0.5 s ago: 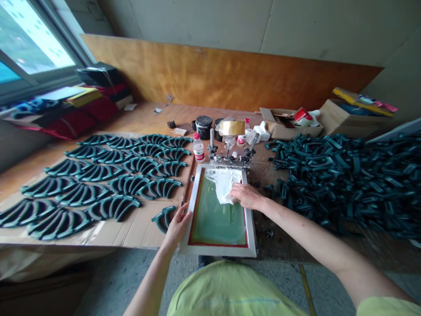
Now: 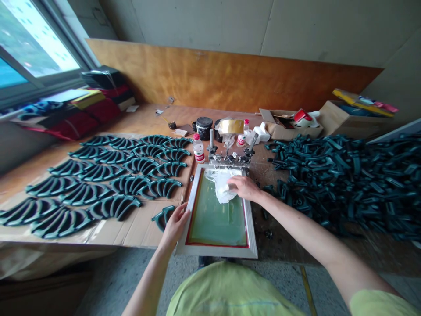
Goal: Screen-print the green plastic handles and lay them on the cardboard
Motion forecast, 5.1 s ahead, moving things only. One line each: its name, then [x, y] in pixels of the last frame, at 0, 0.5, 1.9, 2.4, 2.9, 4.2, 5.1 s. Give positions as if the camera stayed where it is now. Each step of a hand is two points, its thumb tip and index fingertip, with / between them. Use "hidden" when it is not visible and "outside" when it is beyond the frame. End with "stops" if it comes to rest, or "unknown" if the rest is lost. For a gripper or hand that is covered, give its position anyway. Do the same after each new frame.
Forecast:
yellow-edged screen printing frame: [219, 211] hidden [218, 149] [220, 164] [219, 212] hidden [203, 151]
small squeegee: [227, 186] [230, 153] [230, 153] [230, 153] [227, 167] [230, 158] [230, 158]
green plastic handle: hidden hidden [228, 194] [227, 192] hidden hidden [142, 232]
right hand: [232, 190]/[225, 186] [247, 177]/[246, 175] [232, 197]/[226, 196] [224, 204]/[221, 197] [229, 174]/[226, 164] [247, 164]/[248, 159] [272, 194]/[268, 193]

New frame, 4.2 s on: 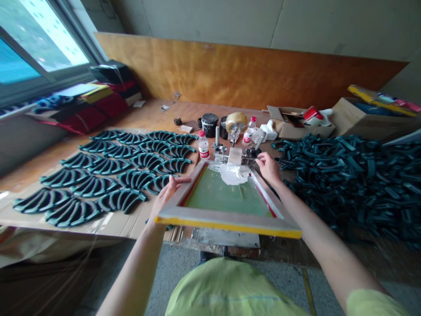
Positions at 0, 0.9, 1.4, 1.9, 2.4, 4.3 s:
yellow-edged screen printing frame: hidden [208, 148] [208, 148] [208, 148] [225, 197] [234, 173]
green plastic handle: hidden [289, 187] [287, 189] [231, 192] hidden [235, 192]
right hand: [253, 163]/[253, 158] [278, 195]/[273, 193] [289, 196]/[286, 192] [233, 196]/[232, 196] [259, 176]/[256, 169] [256, 177]/[255, 176]

